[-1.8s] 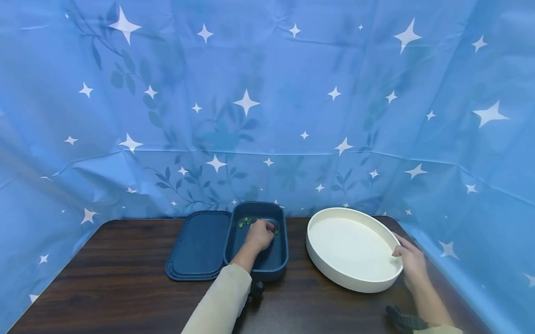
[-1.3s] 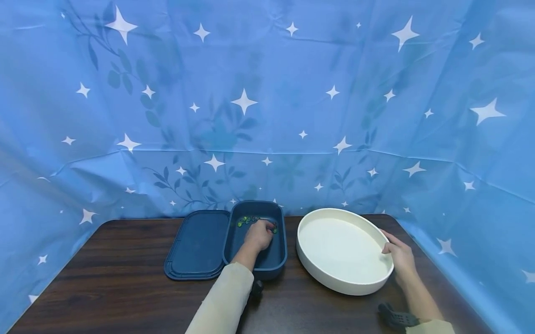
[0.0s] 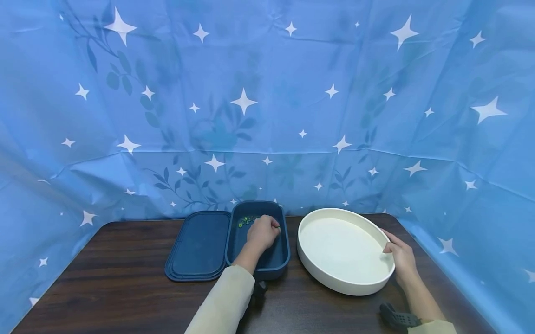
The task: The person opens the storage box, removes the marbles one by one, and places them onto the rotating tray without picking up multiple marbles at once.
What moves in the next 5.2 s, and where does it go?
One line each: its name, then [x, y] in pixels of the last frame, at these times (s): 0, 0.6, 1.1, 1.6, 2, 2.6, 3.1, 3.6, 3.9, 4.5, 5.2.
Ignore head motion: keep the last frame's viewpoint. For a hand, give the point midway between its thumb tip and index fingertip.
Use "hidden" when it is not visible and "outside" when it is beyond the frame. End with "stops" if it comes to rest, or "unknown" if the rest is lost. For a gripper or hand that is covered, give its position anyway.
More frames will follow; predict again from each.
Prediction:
green glass marble: [279, 229] [299, 221] [330, 231] [334, 245] [334, 247] [334, 250] stops
left hand: [284, 229] [305, 222] [335, 233] [338, 246] [337, 252] [336, 251] [328, 226] [298, 215] [288, 216] [282, 225] [282, 230]

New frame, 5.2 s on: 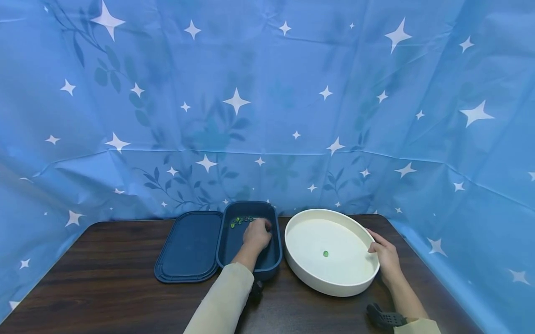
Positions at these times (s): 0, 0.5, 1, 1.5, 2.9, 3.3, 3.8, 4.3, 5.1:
red glass marble: hidden hidden hidden [270, 234] [294, 218] [305, 224] [312, 235] [315, 242] [315, 245]
left hand: [275, 231] [272, 229] [274, 231] [273, 235] [299, 217] [310, 223] [318, 236] [320, 243] [319, 246]

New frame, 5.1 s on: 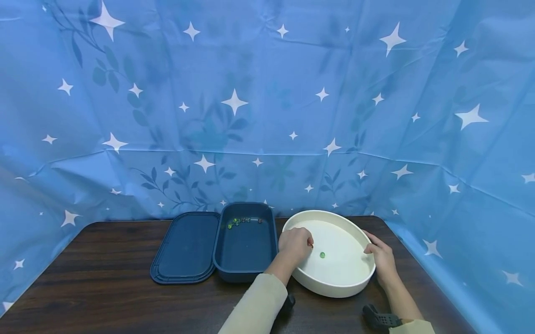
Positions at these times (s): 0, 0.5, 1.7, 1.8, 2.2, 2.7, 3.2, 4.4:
left hand: [316, 247] [321, 233] [266, 205] [265, 206] [262, 213] [264, 218] stops

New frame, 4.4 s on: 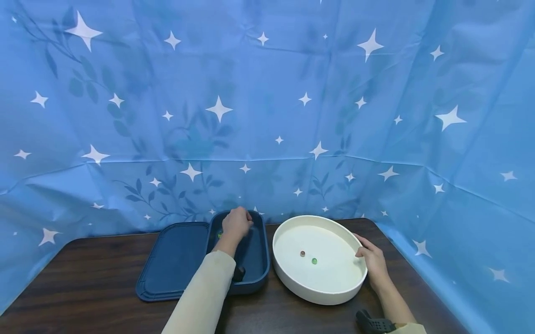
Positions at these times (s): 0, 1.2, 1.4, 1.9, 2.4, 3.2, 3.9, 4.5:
brownish glass marble: [252, 224] [285, 220] [291, 225] [308, 240] [314, 245] [316, 247] [316, 248] [322, 257]
left hand: [256, 224] [290, 220] [296, 226] [312, 240] [319, 245] [320, 249] [320, 249] [312, 228]

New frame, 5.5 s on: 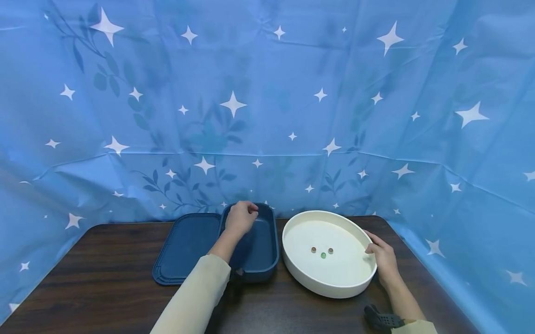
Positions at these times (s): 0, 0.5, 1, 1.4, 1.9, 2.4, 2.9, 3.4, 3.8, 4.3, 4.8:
left hand: [261, 212] [248, 216] [248, 223] [250, 221] [249, 221] [250, 221] [253, 221] [252, 224] [265, 241] stops

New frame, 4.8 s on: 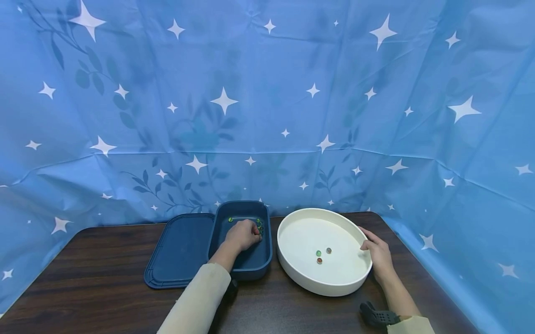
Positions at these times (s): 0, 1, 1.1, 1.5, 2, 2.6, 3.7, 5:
clear glass marble: [260, 237] [263, 227] [265, 226] [274, 224] [292, 227] [309, 231] [312, 245] [312, 245]
left hand: [264, 239] [267, 228] [269, 227] [278, 226] [296, 229] [312, 234] [315, 248] [285, 218]

